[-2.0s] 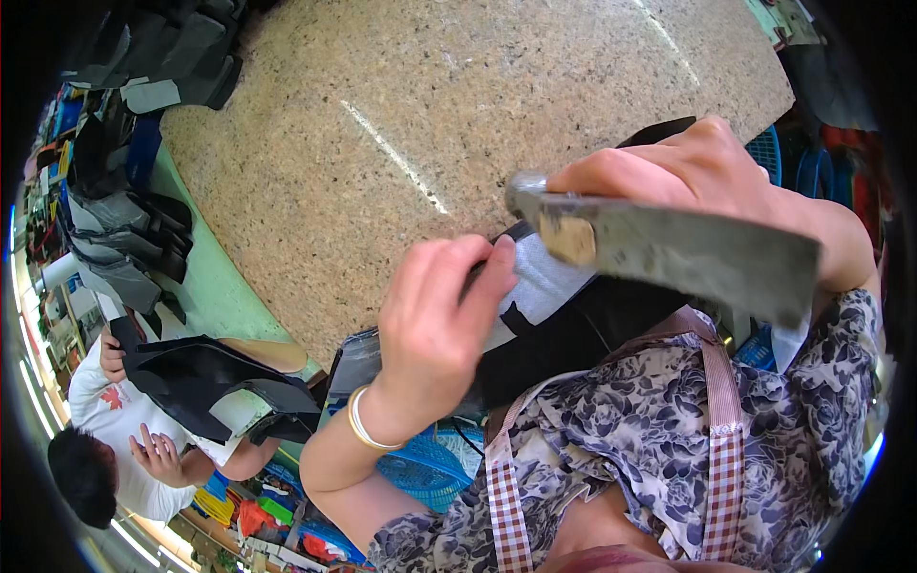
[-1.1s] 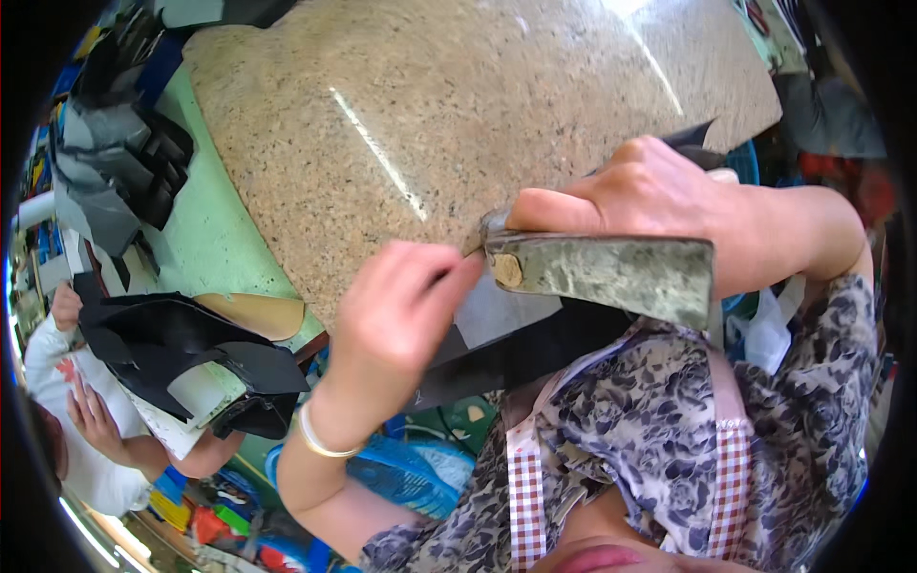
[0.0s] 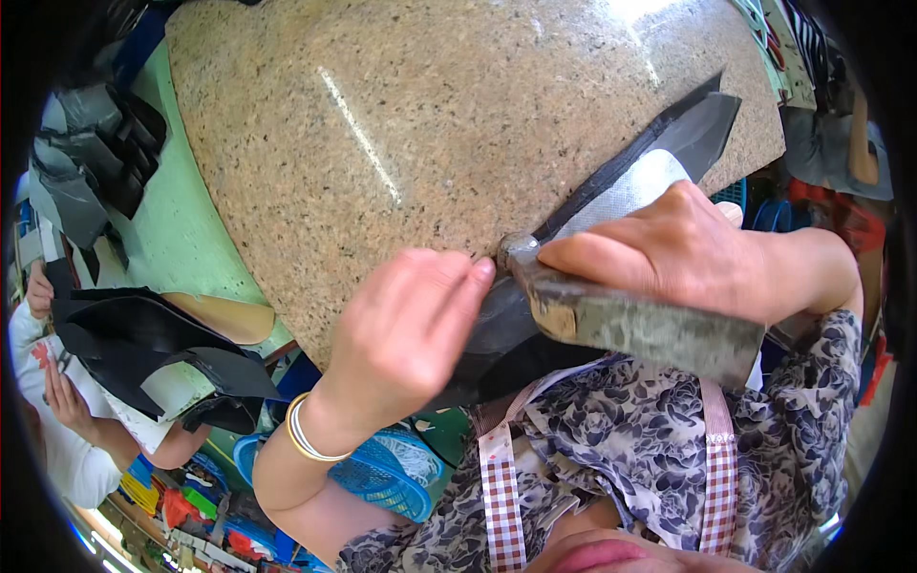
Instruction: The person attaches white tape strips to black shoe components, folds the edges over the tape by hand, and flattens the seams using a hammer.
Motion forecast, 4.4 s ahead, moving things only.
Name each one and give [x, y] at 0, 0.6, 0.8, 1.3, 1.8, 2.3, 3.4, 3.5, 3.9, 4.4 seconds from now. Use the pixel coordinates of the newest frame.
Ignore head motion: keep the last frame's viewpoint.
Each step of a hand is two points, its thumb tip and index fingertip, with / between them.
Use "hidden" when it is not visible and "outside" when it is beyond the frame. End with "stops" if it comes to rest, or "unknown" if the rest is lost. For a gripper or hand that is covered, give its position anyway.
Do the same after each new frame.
hammer with wooden handle: [587, 304] [556, 252] [541, 9] outside stops
black shoe component with white patch: [587, 229] [586, 186] [581, 182] [579, 243] [590, 258] [542, 263] [539, 254] [509, 261] [493, 275] [531, 231]
white tape strip: hidden hidden hidden outside [529, 201] [530, 224] [539, 219] [513, 221] [499, 235] [448, 223]
left hand: [463, 310]/[471, 277] [496, 326]/[462, 289] [541, 293]/[582, 221] [525, 323]/[574, 261] [520, 192]/[558, 192] [454, 256]/[450, 238] [441, 249]/[430, 193] [424, 251]/[391, 189] [399, 267]/[381, 244] [502, 305]/[511, 264]
right hand: [594, 294]/[557, 245] [580, 269]/[535, 224] [485, 31]/outside outside [651, 226]/[641, 207] [616, 216]/[608, 200] [662, 308]/[649, 270] [572, 290]/[549, 253] [569, 292]/[549, 255] [611, 242]/[569, 179]

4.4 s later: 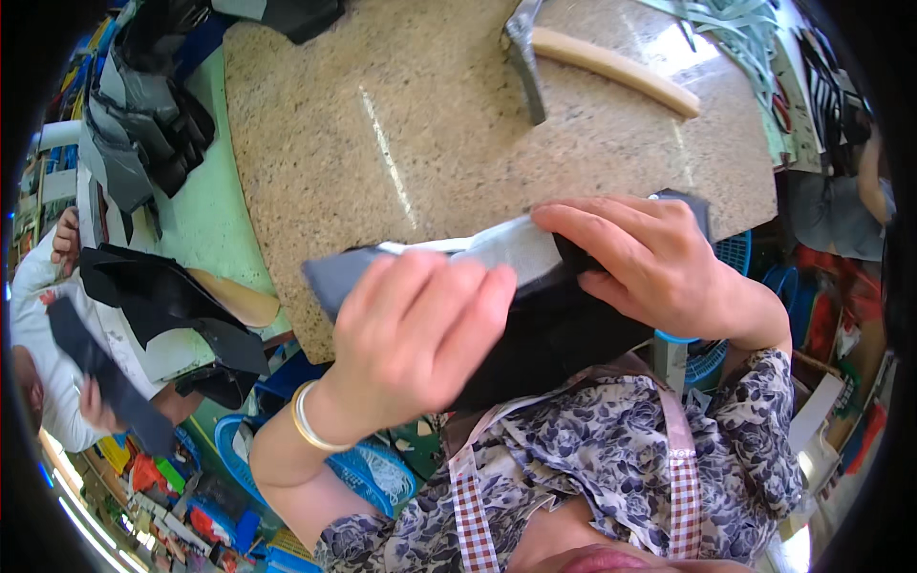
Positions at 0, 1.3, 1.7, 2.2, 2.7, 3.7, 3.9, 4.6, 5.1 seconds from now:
black shoe component with white patch: [516, 261] [523, 289] [505, 287] [514, 255] [502, 270] [502, 281] [485, 279] [457, 306] [443, 326]
black and grey shoe component: hidden hidden hidden hidden hidden hidden hidden [314, 526] [327, 477]
left hand: [485, 317]/[494, 284] [540, 308]/[555, 282] [590, 302]/[593, 293] [445, 296]/[452, 277] [384, 250]/[350, 165] [465, 336]/[495, 300] [496, 348]/[519, 323] [269, 443]/[253, 447] [333, 466]/[341, 471]
right hand: [587, 280]/[554, 223] [646, 295]/[636, 274] [694, 203]/[686, 179] [488, 324]/[469, 245] [507, 310]/[460, 268] [571, 320]/[545, 293] [568, 318]/[540, 292] [502, 355]/[479, 355] [430, 375]/[412, 378]

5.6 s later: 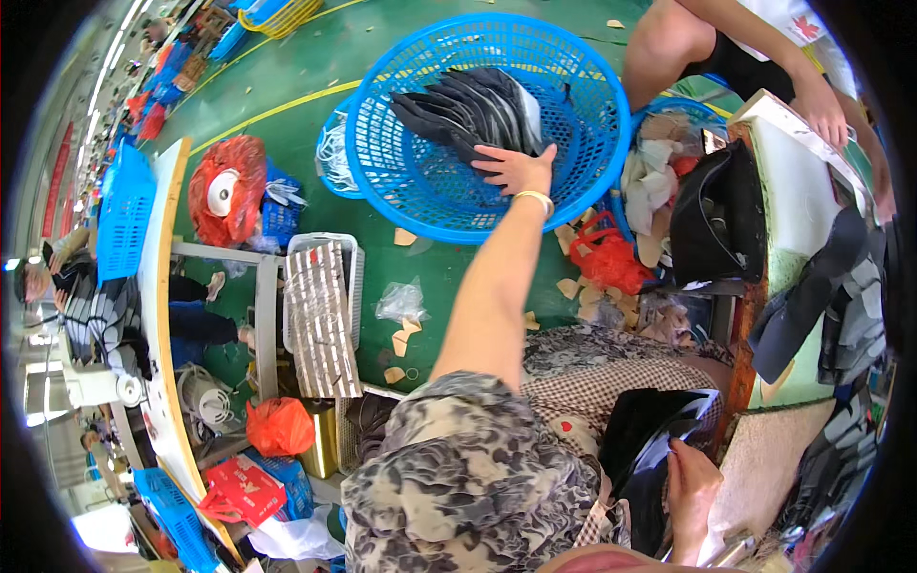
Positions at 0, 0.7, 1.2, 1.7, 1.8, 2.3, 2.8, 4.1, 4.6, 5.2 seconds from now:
hammer with wooden handle: [736, 552] [736, 552] [736, 552] [723, 551] outside [793, 509] [784, 516] outside outside outside
black shoe component with white patch: [656, 466] [624, 479] stops
stack of black shoe components: [473, 115] [602, 30] [787, 474] [800, 449] stops
black shoe component with white patch: hidden hidden hidden [775, 480] [773, 485] [777, 480] [817, 470] [673, 540] stops
left hand: [550, 149]/[470, 149] [491, 134]/[470, 80] [798, 408]/[826, 397] [814, 439]/[818, 458] [776, 465]/[788, 475] [785, 458]/[792, 465] [849, 424]/[861, 428] [675, 538]/[682, 551] [686, 541]/[692, 541] [680, 535]/[688, 537]
right hand: [675, 456]/[677, 443] [693, 484]/[702, 473] outside [710, 543]/[731, 531] [715, 566]/[727, 560] [781, 498]/[781, 497] [774, 504]/[769, 493] outside outside outside

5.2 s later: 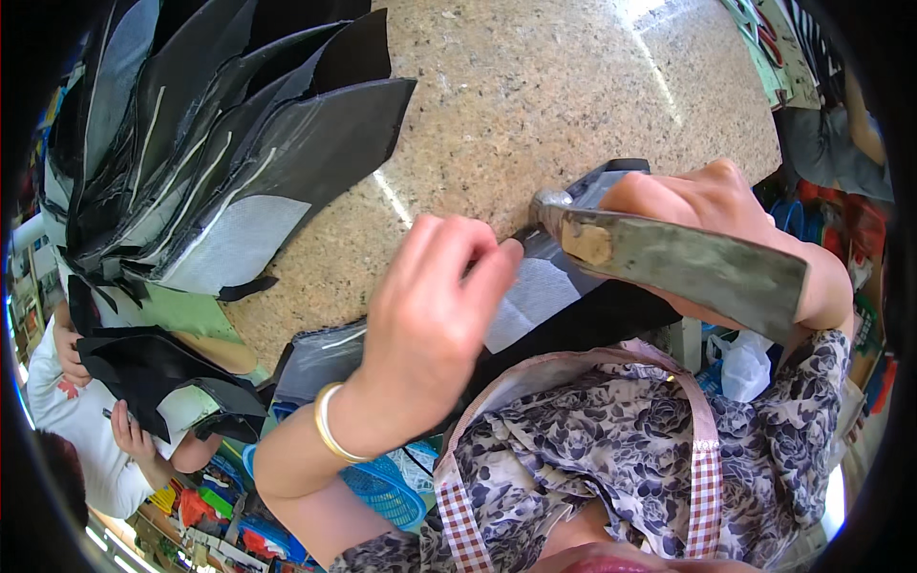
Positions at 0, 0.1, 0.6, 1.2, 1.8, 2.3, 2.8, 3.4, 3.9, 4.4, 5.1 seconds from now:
hammer with wooden handle: [623, 244] [601, 274] [611, 239] [587, 271] [545, 322] [570, 265] [561, 256] [481, 327] [618, 26] [656, 34] [656, 34]
black shoe component with white patch: [516, 298] [518, 301] [502, 294] [490, 307] [472, 319] [515, 303] [534, 299] [507, 309] [524, 248] [517, 282] [477, 314]
white tape strip: hidden hidden hidden hidden hidden hidden hidden hidden hidden outside [468, 281]
left hand: [505, 287]/[507, 255] [501, 278]/[503, 251] [471, 300]/[464, 269] [450, 304]/[459, 281] [429, 327]/[435, 302] [448, 324]/[450, 306] [432, 323]/[439, 292] [412, 342]/[399, 327] [448, 342]/[500, 292] [528, 399]/[538, 292] [415, 311]/[410, 299]
right hand: [610, 261]/[620, 228] [599, 276]/[611, 243] [605, 262]/[614, 221] [579, 296]/[592, 253] [529, 316]/[523, 276] [515, 286]/[490, 262] [565, 284]/[562, 246] [474, 340]/[466, 299] [576, 32]/[572, 5] outside [568, 241]/[566, 227]

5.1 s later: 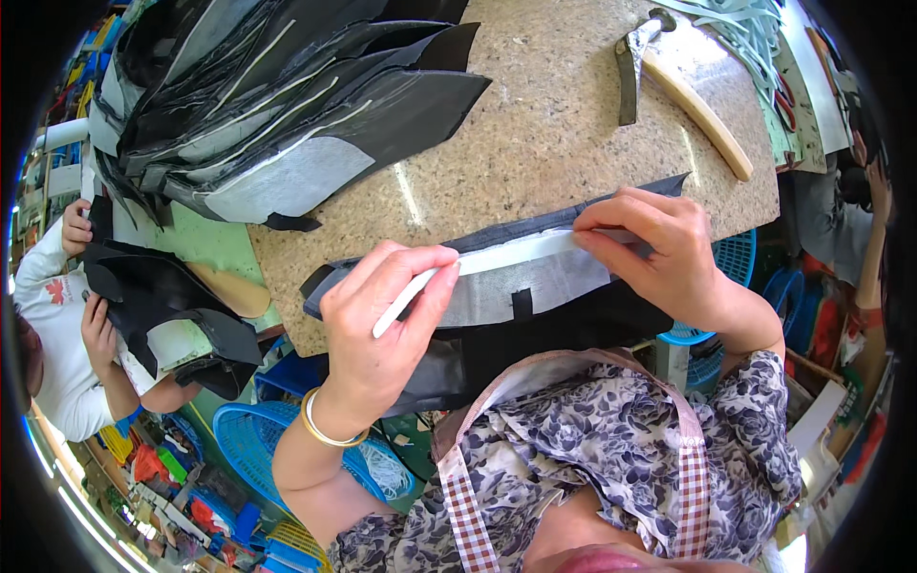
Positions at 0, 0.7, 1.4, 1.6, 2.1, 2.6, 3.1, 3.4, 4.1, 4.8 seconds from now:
black shoe component with white patch: [502, 284] [532, 268] [472, 289] [467, 288] [483, 258] [515, 269] [519, 282] [512, 281] [488, 293] [478, 287]
white tape strip: [499, 255] [530, 241] [476, 261] [473, 259] [498, 241] [592, 222] hidden hidden hidden [404, 280]
left hand: [447, 273]/[447, 259] [446, 273]/[500, 244] [377, 296]/[363, 271] [371, 280]/[352, 263] [461, 363]/[469, 350] [499, 306]/[488, 298] [508, 302]/[513, 281] [534, 293]/[536, 283] [569, 297]/[575, 269] [377, 309]/[285, 218]
right hand: [586, 241]/[587, 227] [630, 206]/[648, 185] [544, 307]/[517, 273] [551, 307]/[516, 268] [564, 306]/[542, 264] [544, 311]/[533, 281] [629, 289]/[612, 261] [637, 303]/[612, 274] [613, 301]/[613, 227] [488, 287]/[460, 263]

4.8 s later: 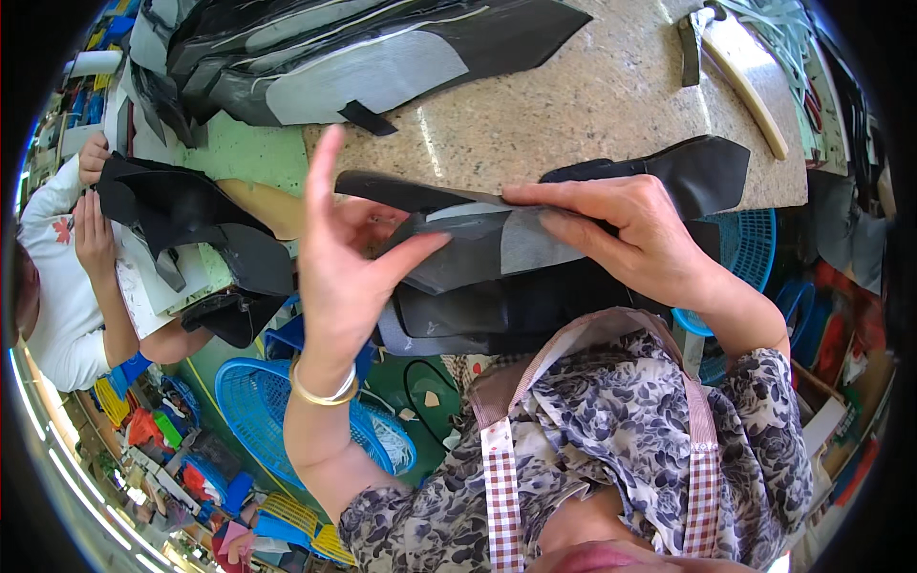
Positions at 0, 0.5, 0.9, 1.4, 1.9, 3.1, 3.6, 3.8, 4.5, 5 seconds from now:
black shoe component with white patch: [545, 222] [564, 220] [563, 225] [586, 208] [582, 207] [558, 209] [529, 280] [523, 263] [519, 273] [519, 273]
black shoe component with white patch: [380, 74] [380, 74] [380, 74] [380, 74] [380, 74] [380, 74] [380, 74] [380, 74] [370, 71] [343, 281]
left hand: [428, 243]/[337, 137] [387, 250]/[420, 220] [512, 300]/[530, 206] [605, 225]/[617, 210] [582, 201]/[593, 192] [565, 272]/[583, 243] [511, 338]/[521, 312] [507, 317]/[520, 287] [439, 49]/[428, 27] [279, 245]/[289, 188]
right hand: [553, 225]/[525, 197] [564, 282]/[516, 236] [620, 249]/[603, 209] [617, 206]/[598, 188] [614, 208]/[586, 183] [627, 256]/[598, 218] [610, 323]/[576, 300] [602, 298]/[568, 274] outside [414, 151]/[389, 115]

